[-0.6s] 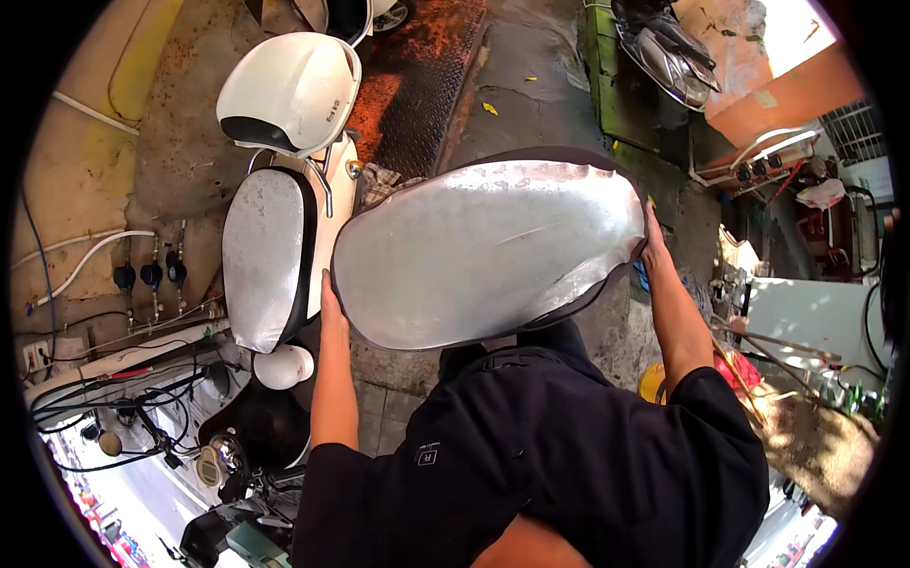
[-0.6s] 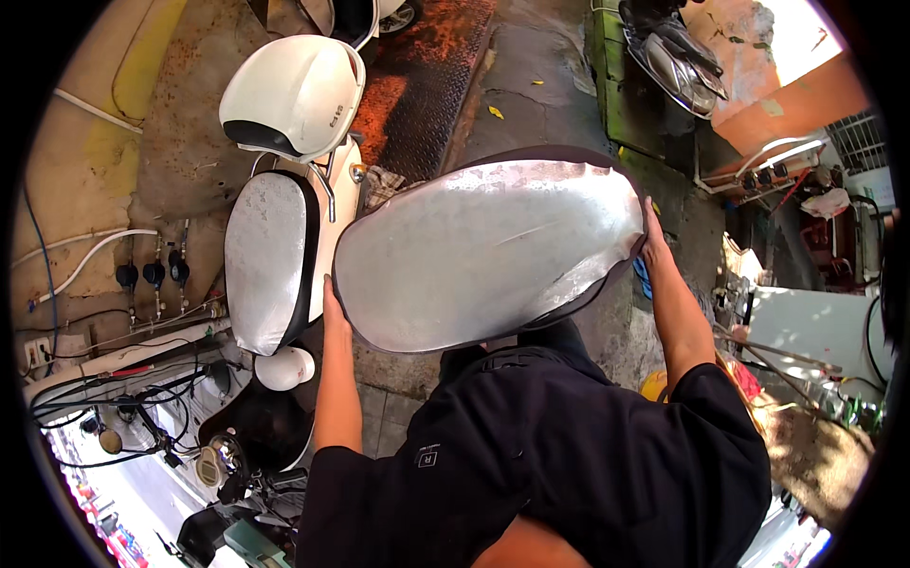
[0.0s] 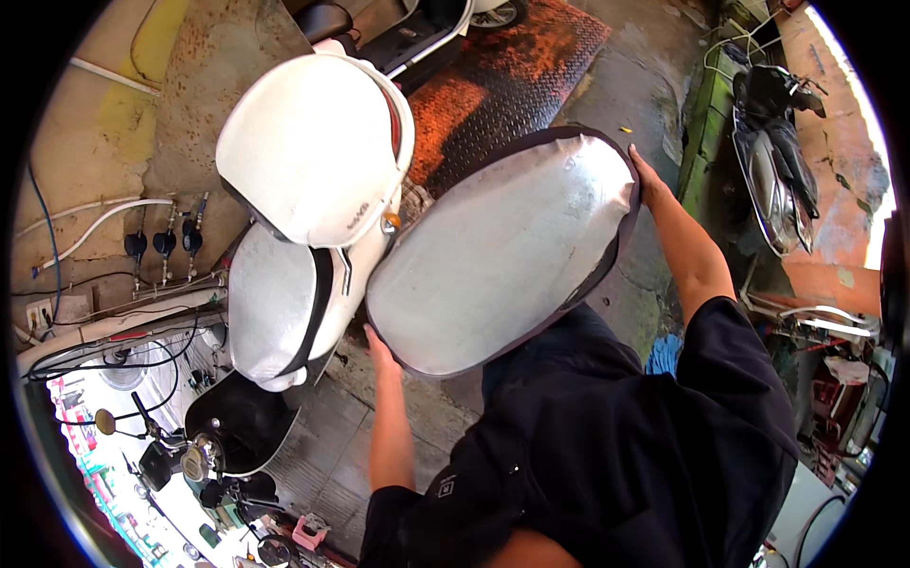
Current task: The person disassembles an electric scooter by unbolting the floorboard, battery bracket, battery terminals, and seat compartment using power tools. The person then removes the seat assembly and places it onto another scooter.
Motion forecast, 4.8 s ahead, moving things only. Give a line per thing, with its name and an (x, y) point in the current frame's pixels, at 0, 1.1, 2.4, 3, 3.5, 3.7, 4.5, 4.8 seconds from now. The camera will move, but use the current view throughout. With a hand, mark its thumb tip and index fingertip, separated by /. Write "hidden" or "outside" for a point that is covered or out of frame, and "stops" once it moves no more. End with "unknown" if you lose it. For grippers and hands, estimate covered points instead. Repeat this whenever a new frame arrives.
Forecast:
silver-covered scooter seat assembly: (500, 253) (480, 83) (499, 35) (514, 36) stops
left hand: (363, 324)/(377, 320) (413, 154)/(421, 165) (465, 290)/(462, 295) (453, 385)/(455, 390) (308, 322)/(307, 317) (266, 279)/(261, 282) (265, 248)/(258, 261) (278, 247)/(268, 257)
right hand: (626, 146)/(606, 161) (530, 49)/(544, 41) (543, 49)/(555, 59) (530, 213)/(531, 206) (463, 200)/(471, 198) (456, 212)/(462, 213) (471, 175)/(473, 181) (461, 195)/(464, 199)

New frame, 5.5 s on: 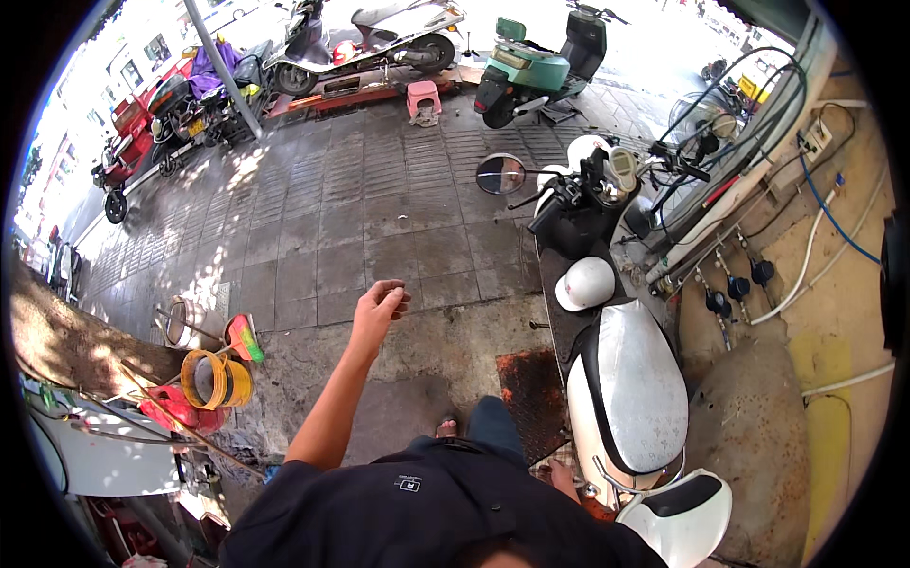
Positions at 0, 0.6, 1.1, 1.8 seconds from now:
left hand: (403, 298)/(403, 286) (291, 327)/(295, 333) (362, 146)/(361, 152) (414, 134)/(413, 140)
right hand: (552, 459)/(548, 460) (511, 339)/(510, 341) (490, 297)/(487, 299) (571, 184)/(569, 187)

